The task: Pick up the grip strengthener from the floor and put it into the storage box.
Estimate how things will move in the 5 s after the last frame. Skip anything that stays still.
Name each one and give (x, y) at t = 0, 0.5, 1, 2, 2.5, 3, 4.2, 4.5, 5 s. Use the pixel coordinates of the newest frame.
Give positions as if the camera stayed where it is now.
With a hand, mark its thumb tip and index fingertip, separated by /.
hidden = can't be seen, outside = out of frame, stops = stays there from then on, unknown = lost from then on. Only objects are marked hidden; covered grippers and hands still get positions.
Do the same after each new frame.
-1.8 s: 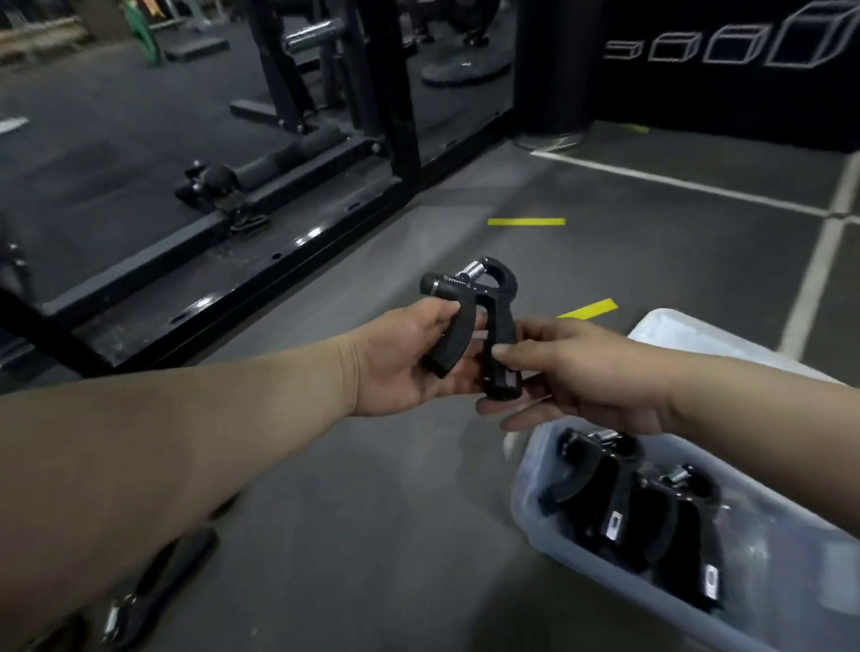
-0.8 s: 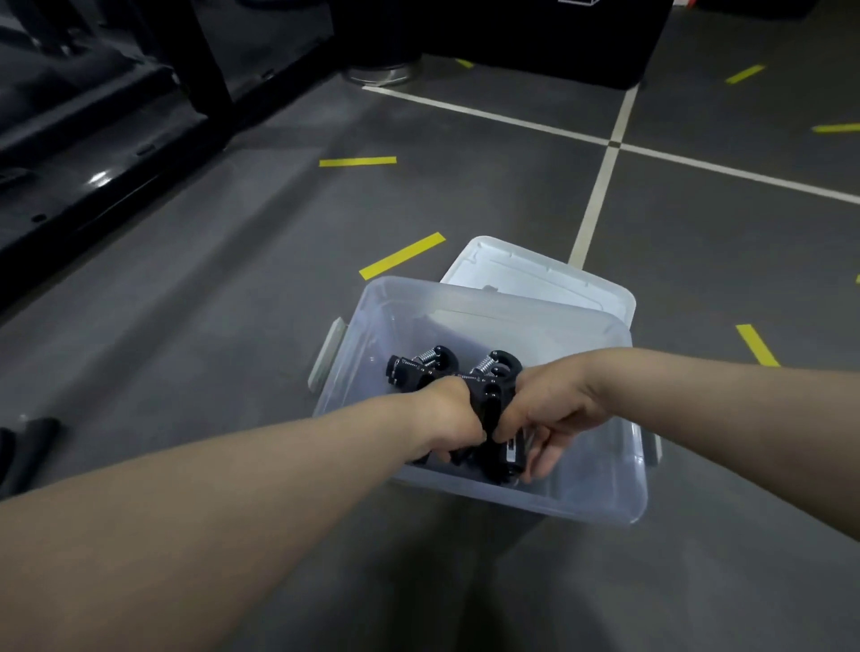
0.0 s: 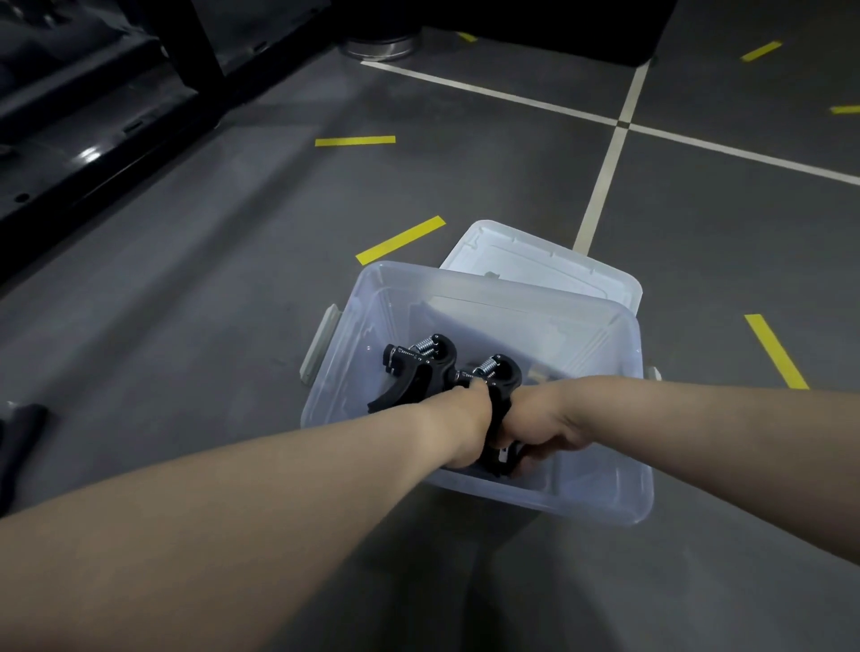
black grip strengthener: (493, 403) (499, 398) (502, 396) (479, 425) stops
left hand: (461, 436)/(473, 393) (454, 434)/(481, 364) (478, 431)/(478, 359) (427, 353)/(433, 364) (141, 340)/(161, 328) outside outside outside outside
right hand: (500, 443)/(491, 444) (496, 454)/(489, 447) (489, 441)/(493, 440) (473, 347)/(470, 341) (261, 282)/(259, 275) (37, 435)/(68, 424) outside outside outside

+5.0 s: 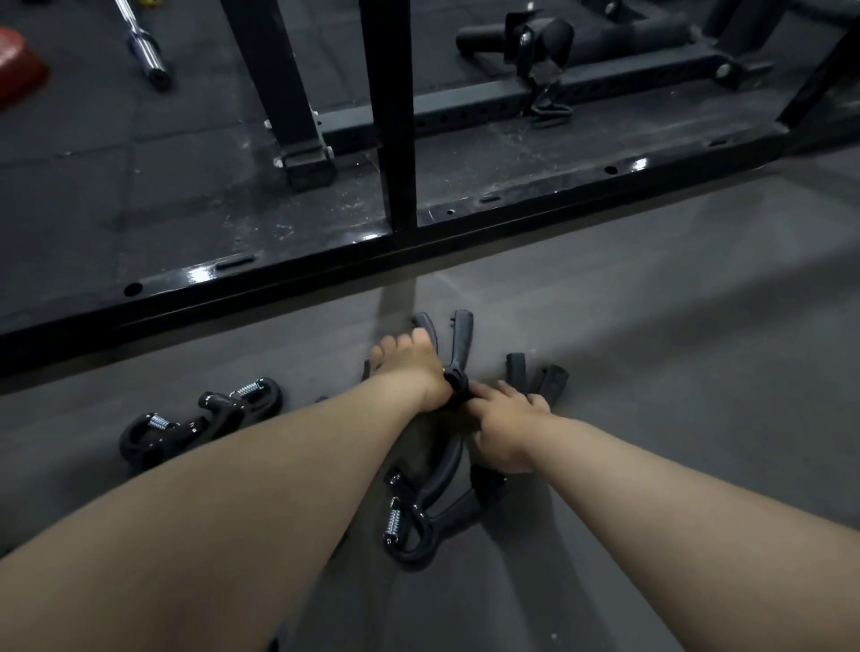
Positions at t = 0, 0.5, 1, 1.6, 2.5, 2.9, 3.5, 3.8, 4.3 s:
black grip strengthener: (450, 360) (463, 396) (728, 413) outside outside outside outside outside outside
left hand: (455, 380)/(422, 343) (467, 396)/(456, 364) (643, 336)/(663, 380) outside outside outside outside outside outside
right hand: (473, 427)/(458, 395) (498, 486)/(482, 409) (727, 423)/(722, 441) outside outside outside outside outside outside

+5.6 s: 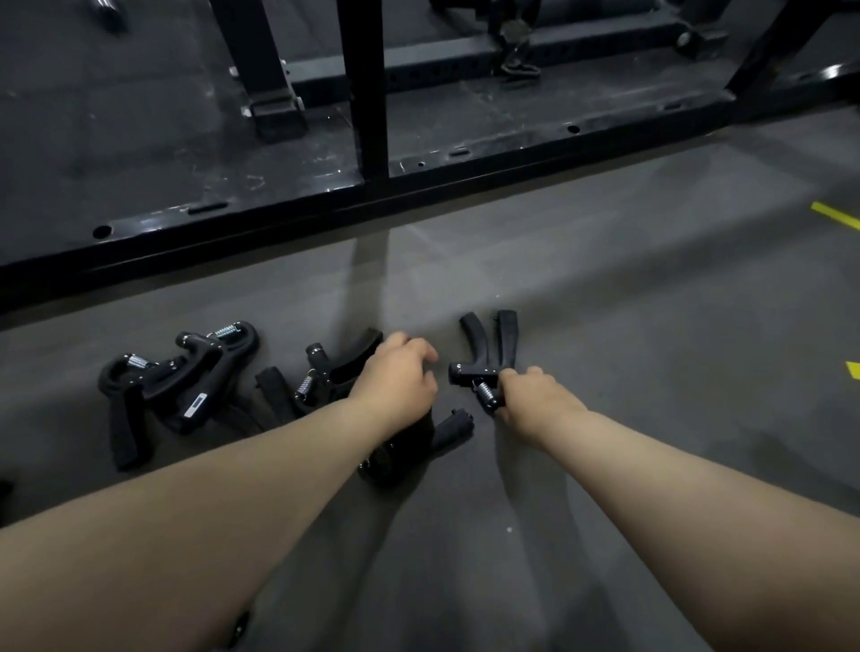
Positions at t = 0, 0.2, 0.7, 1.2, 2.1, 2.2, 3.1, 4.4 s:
black grip strengthener: (486, 363) (485, 360) (573, 370) outside outside outside outside hidden
left hand: (425, 373)/(432, 358) (442, 381)/(463, 346) (556, 378)/(537, 321) (831, 357)/(823, 345) outside outside outside (403, 430)/(388, 401)
right hand: (503, 405)/(507, 383) (497, 396)/(504, 378) (595, 321)/(588, 342) outside/(835, 431) outside outside outside (633, 492)/(611, 462)

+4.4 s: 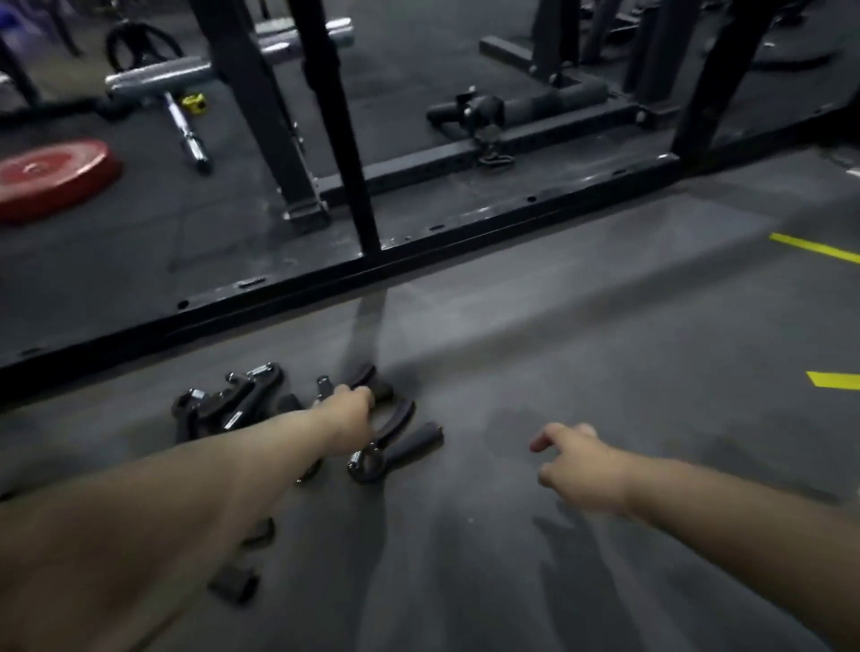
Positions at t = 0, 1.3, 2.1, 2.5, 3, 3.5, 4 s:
black grip strengthener: (390, 448) (364, 421) (603, 382) outside outside outside outside
left hand: (374, 428)/(367, 410) (328, 401)/(343, 400) (566, 430)/(581, 422) outside outside outside outside
right hand: (543, 466)/(534, 448) (378, 422)/(383, 418) (624, 376)/(595, 405) outside outside outside outside

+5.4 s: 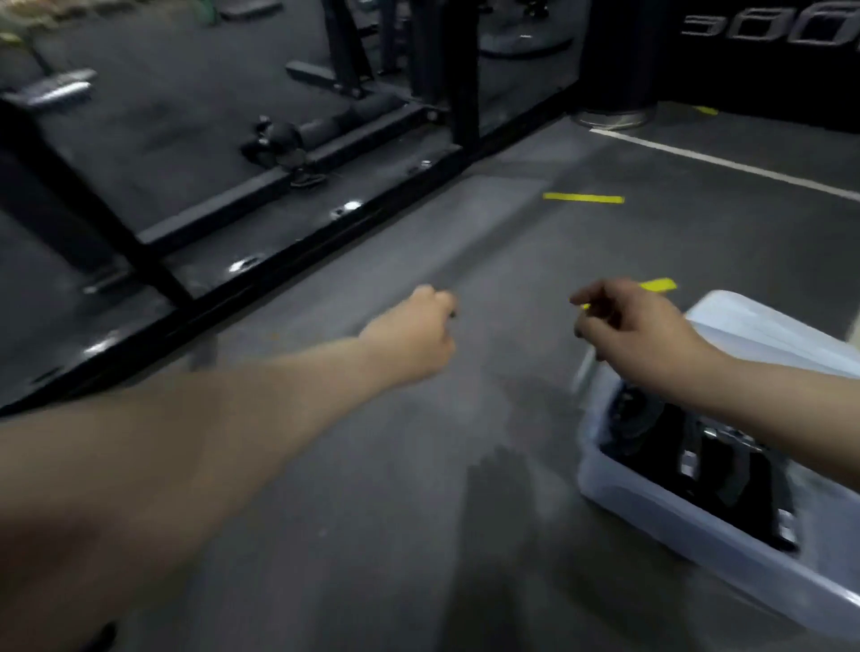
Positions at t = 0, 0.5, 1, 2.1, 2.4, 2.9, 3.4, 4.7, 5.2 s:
black grip strengthener: (161, 453) (161, 453) (144, 467) (239, 402) (313, 360) (693, 323) (820, 471) (771, 456) (763, 471)
left hand: (443, 330)/(452, 311) (124, 500)/(140, 487) (91, 516)/(87, 502) (234, 422)/(235, 398) (311, 379)/(291, 333) (674, 351)/(683, 343) (798, 488)/(821, 485) (780, 527)/(750, 469) (736, 411)/(744, 378)
right hand: (584, 322)/(573, 303) (279, 451)/(285, 421) (182, 485)/(167, 458) (248, 401)/(224, 411) (326, 371)/(313, 381) (692, 352)/(693, 367) (816, 499)/(833, 528) (762, 544)/(763, 501) (823, 447)/(831, 448)

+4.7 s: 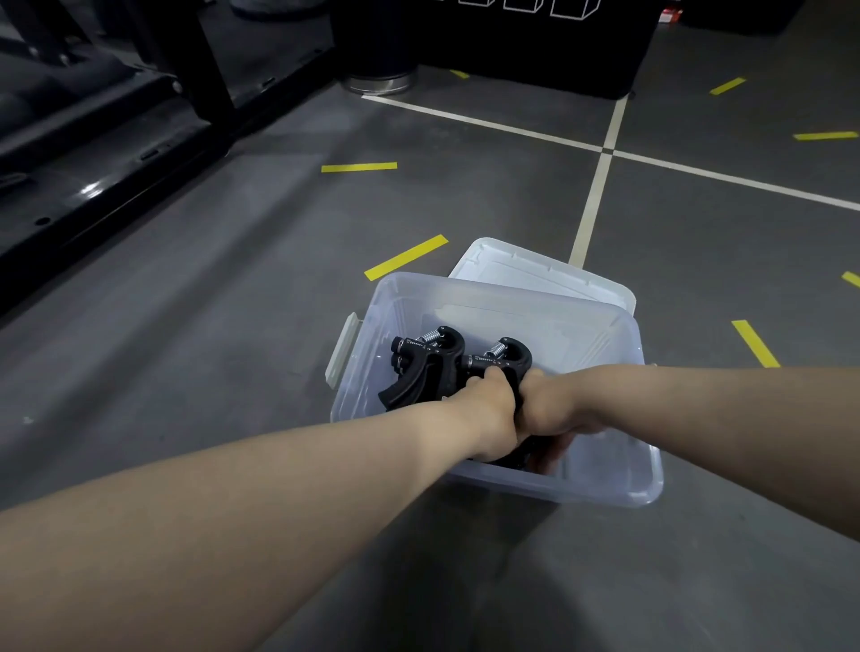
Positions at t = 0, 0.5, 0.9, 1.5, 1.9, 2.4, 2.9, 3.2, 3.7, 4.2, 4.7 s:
black grip strengthener: outside outside outside outside outside outside outside outside outside (162, 320) (452, 354)
left hand: (513, 436)/(492, 393) (459, 350)/(463, 318) (282, 279)/(289, 265) outside outside outside outside outside outside (144, 371)/(156, 359) (431, 370)/(432, 370)
right hand: (509, 453)/(512, 415) (532, 357)/(544, 355) (403, 257)/(404, 271) outside/(7, 410) outside outside outside outside outside (153, 335)/(167, 379) (452, 367)/(479, 392)

